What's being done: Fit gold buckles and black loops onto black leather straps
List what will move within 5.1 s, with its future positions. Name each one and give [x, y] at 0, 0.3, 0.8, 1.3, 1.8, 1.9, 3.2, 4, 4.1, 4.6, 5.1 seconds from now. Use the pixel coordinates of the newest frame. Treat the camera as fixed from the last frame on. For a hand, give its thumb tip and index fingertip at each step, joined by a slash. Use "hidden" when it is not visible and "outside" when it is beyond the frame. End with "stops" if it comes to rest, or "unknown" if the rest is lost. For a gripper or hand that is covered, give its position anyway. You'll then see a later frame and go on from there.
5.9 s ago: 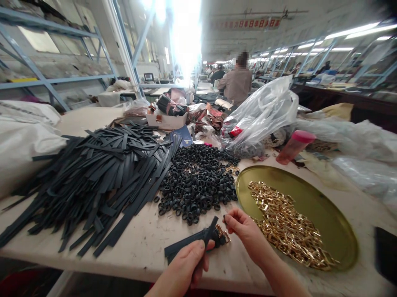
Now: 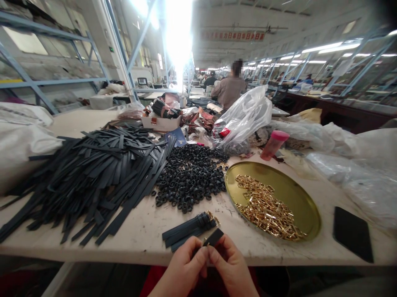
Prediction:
black leather strap: [210, 243] [210, 243] [212, 256] [211, 256] [210, 246] [205, 237] [202, 241] [204, 243] [204, 241] [203, 243] [204, 269]
gold buckle: [205, 243] [203, 246] [204, 258] [206, 261] [201, 245] [200, 237] hidden hidden hidden [203, 241] [209, 262]
black loop: hidden hidden hidden hidden hidden hidden [216, 232] [212, 237] [212, 236] [209, 240] [212, 268]
left hand: [209, 247]/[205, 258] [212, 249]/[207, 261] [212, 261]/[207, 274] [210, 260]/[204, 272] [207, 254]/[198, 259] [205, 243]/[203, 239] [204, 242]/[205, 248] [206, 243]/[210, 251] [206, 241]/[210, 249] [203, 248]/[206, 237] [210, 268]/[203, 263]
right hand: [208, 247]/[207, 246] [212, 243]/[209, 251] [207, 266]/[208, 259] [208, 264]/[210, 261] [208, 250]/[210, 254] [210, 227]/[208, 234] [216, 238]/[215, 241] [215, 235]/[211, 232] [214, 233]/[211, 232] [214, 238]/[210, 239] [214, 267]/[209, 267]

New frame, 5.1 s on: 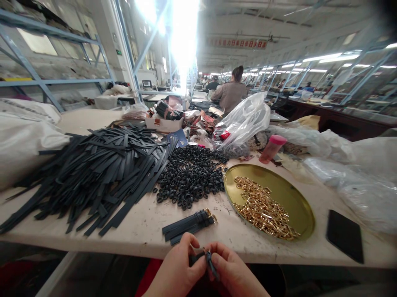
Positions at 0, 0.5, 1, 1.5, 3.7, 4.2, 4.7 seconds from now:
black leather strap: [202, 257] [202, 255] [206, 254] [209, 272] [52, 269] hidden hidden
gold buckle: [206, 252] [221, 241] [221, 248] [225, 265] [77, 244] hidden hidden
bundle of buckled black straps: [187, 225] [187, 225] [187, 225] [187, 225] [64, 256] hidden hidden
left hand: [207, 257]/[201, 253] [209, 262]/[212, 255] [209, 259]/[215, 253] [207, 274]/[212, 280] [46, 280]/[64, 261] outside [137, 194]/[135, 193]
right hand: [210, 255]/[206, 257] [213, 241]/[216, 243] [210, 246]/[210, 253] [215, 259]/[210, 267] unknown

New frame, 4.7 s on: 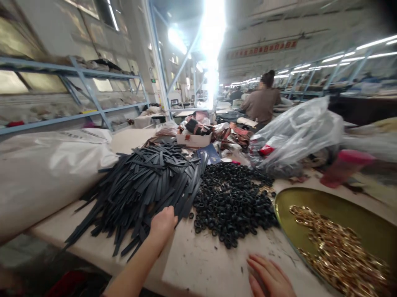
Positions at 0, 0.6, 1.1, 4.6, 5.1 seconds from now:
black leather strap: hidden [241, 242] [263, 278] hidden hidden
left hand: [175, 217]/[173, 215] [243, 246]/[236, 243] [271, 287]/[268, 288] unknown
right hand: [252, 278]/[246, 261] [257, 229]/[253, 228] [287, 248]/[277, 241] [306, 235]/[297, 234] [277, 215]/[275, 209]

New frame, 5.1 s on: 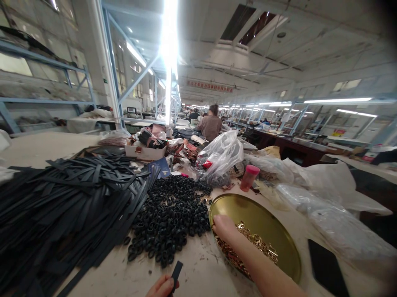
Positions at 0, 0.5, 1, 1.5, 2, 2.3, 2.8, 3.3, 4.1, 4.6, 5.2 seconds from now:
black leather strap: hidden [185, 260] [184, 269] outside outside outside outside outside [192, 287] [183, 285] outside
gold buckle: hidden [213, 230] [196, 273] [208, 289] outside outside outside outside [184, 293] hidden hidden
right hand: [210, 224]/[210, 218] [212, 229]/[211, 233] [197, 283]/[195, 296] [210, 291]/[208, 283] outside outside outside outside [186, 290]/outside [205, 228]/[203, 231] [199, 287]/[196, 285]

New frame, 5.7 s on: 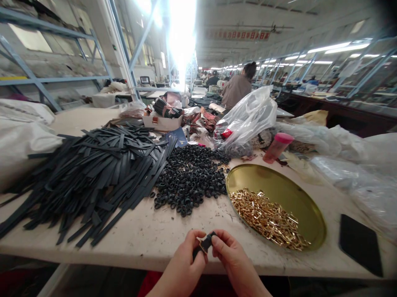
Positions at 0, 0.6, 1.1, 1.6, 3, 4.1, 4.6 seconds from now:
black leather strap: [200, 248] [195, 250] [202, 269] [205, 286] outside [205, 261] [201, 236]
gold buckle: [203, 245] [205, 242] [222, 257] [221, 273] hidden hidden hidden
black loop: [209, 239] [206, 249] [209, 265] [210, 283] hidden hidden hidden
left hand: [204, 251]/[209, 241] [202, 248]/[199, 249] [211, 279]/[211, 271] [211, 296]/[213, 283] outside [202, 266]/[209, 283] [192, 234]/[191, 239]
right hand: [210, 239]/[208, 242] [206, 246]/[205, 254] [212, 255]/[214, 252] [211, 278]/[214, 278] [213, 293]/[213, 296] [210, 258]/[201, 257] [206, 235]/[203, 234]

